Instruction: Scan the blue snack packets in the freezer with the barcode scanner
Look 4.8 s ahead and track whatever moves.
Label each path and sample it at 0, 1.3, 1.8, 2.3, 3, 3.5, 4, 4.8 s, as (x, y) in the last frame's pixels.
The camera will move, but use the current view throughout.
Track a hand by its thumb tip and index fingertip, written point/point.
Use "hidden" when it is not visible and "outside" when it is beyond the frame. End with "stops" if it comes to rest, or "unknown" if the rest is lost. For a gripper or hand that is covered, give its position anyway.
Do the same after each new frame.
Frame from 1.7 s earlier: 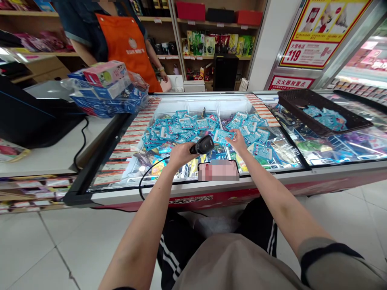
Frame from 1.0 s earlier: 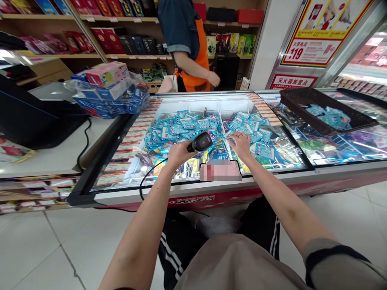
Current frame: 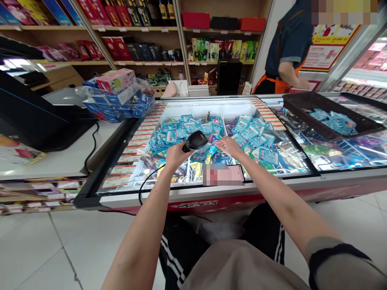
black barcode scanner: (195, 141) (209, 142) (210, 143) (211, 144) (212, 145) (210, 144) (207, 141) (192, 140)
blue snack packet: hidden (227, 137) (226, 137) (225, 138) (225, 138) (230, 135) (248, 136) hidden
left hand: (197, 150)/(189, 149) (208, 151)/(202, 148) (208, 151)/(203, 149) (209, 153)/(204, 151) (210, 153)/(205, 150) (208, 153)/(203, 150) (206, 151)/(200, 148) (193, 149)/(187, 146)
right hand: (216, 144)/(217, 144) (227, 143)/(231, 137) (227, 141)/(230, 142) (226, 142)/(234, 147) (227, 142)/(233, 147) (232, 140)/(238, 131) (247, 138)/(251, 132) (222, 142)/(221, 143)

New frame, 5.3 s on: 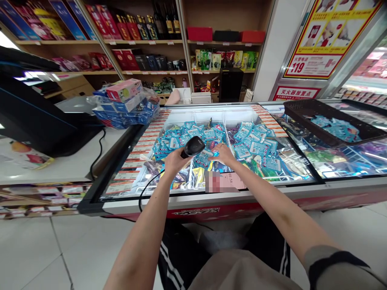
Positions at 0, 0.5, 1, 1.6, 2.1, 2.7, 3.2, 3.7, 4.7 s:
black barcode scanner: (193, 147) (204, 149) (213, 148) (214, 149) (213, 148) (213, 147) (211, 147) (203, 146) (205, 148)
blue snack packet: (213, 154) (226, 145) (228, 144) (229, 144) (236, 143) (256, 144) hidden hidden hidden
left hand: (194, 156)/(188, 153) (204, 157)/(198, 154) (213, 157)/(207, 154) (212, 158)/(207, 155) (213, 156)/(207, 154) (213, 155)/(207, 152) (210, 154)/(203, 152) (202, 154)/(197, 151) (204, 156)/(199, 154)
right hand: (209, 159)/(213, 153) (230, 149)/(234, 146) (230, 149)/(235, 146) (231, 149)/(235, 146) (241, 145)/(241, 141) (253, 143)/(251, 140) (238, 144)/(235, 139) (219, 145)/(218, 138) (224, 151)/(228, 140)

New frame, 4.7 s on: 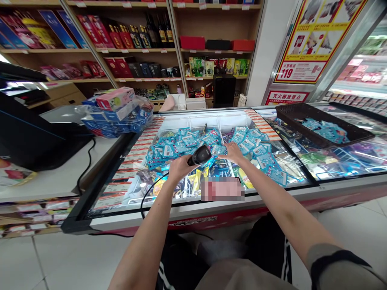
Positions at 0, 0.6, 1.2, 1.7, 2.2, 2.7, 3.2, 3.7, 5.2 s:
black barcode scanner: (200, 155) (208, 157) (211, 157) (211, 157) (208, 155) (202, 154) (201, 154) (202, 155) (207, 154)
blue snack packet: (219, 151) (226, 150) (226, 150) (226, 149) (232, 148) (233, 147) hidden hidden hidden
blue snack packet: hidden hidden hidden hidden hidden hidden hidden (216, 149) (224, 145)
left hand: (199, 165)/(194, 162) (207, 165)/(200, 163) (210, 166)/(204, 163) (209, 165)/(204, 162) (207, 165)/(201, 162) (201, 163)/(195, 161) (202, 162)/(195, 160) (202, 163)/(195, 163) (207, 163)/(201, 159)
right hand: (220, 157)/(224, 146) (226, 155)/(231, 144) (226, 155)/(232, 145) (225, 155)/(232, 145) (231, 152)/(235, 143) (228, 149)/(225, 142) (213, 150)/(214, 148) (219, 151)/(224, 146) (229, 147)/(232, 142)

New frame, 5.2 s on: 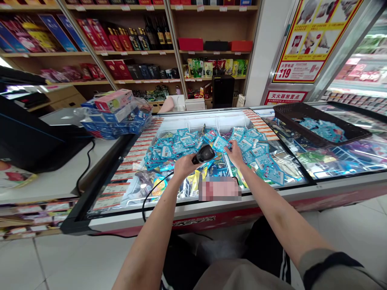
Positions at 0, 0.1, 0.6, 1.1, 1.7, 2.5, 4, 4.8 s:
black barcode scanner: (204, 155) (204, 155) (204, 154) (204, 154) (197, 154) (180, 153) (194, 156) (200, 156)
blue snack packet: hidden hidden hidden hidden hidden (202, 150) (215, 145) (218, 146)
left hand: (203, 163)/(198, 160) (203, 163)/(198, 160) (204, 163)/(198, 160) (204, 163)/(198, 159) (197, 163)/(191, 161) (181, 162)/(175, 160) (193, 165)/(188, 163) (199, 164)/(194, 161)
right hand: (226, 148)/(229, 142) (226, 148)/(229, 142) (226, 148)/(229, 143) (226, 148)/(228, 142) (228, 148)/(226, 148) (203, 152)/(200, 142) (219, 149)/(222, 150) (222, 151)/(225, 152)

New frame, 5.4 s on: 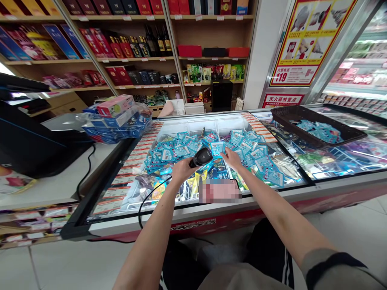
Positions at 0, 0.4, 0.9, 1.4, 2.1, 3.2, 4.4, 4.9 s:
black barcode scanner: (201, 157) (202, 157) (202, 155) (203, 156) (201, 157) (187, 158) (189, 159) (196, 158)
blue snack packet: hidden hidden hidden hidden hidden (204, 155) (209, 152) (218, 149)
left hand: (200, 166)/(195, 163) (202, 166)/(196, 163) (201, 164)/(196, 161) (202, 165)/(197, 162) (200, 165)/(195, 163) (184, 166)/(181, 163) (187, 167)/(183, 164) (194, 166)/(190, 163)
right hand: (221, 153)/(225, 155) (222, 154)/(225, 155) (222, 154)/(225, 155) (222, 153)/(224, 154) (226, 154)/(223, 148) (204, 152)/(204, 151) (208, 153)/(212, 150) (221, 147)/(225, 146)

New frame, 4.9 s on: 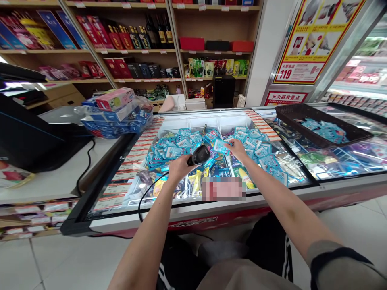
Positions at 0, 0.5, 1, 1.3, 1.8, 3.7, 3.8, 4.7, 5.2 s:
black barcode scanner: (200, 155) (205, 153) (207, 154) (207, 154) (206, 153) (184, 153) (184, 154) (202, 153) (206, 153)
blue snack packet: hidden hidden hidden hidden hidden (207, 147) (210, 145) (227, 144) (227, 142)
left hand: (198, 164)/(193, 161) (205, 162)/(199, 159) (206, 164)/(200, 160) (206, 163)/(200, 160) (205, 163)/(199, 159) (185, 163)/(178, 160) (185, 163)/(179, 160) (201, 162)/(195, 159) (206, 162)/(200, 159)
right hand: (225, 145)/(228, 144) (232, 147)/(232, 144) (234, 146)/(234, 143) (234, 146)/(234, 143) (234, 147)/(234, 141) (207, 153)/(212, 140) (212, 150)/(216, 138) (228, 148)/(231, 139) (229, 146)/(232, 140)

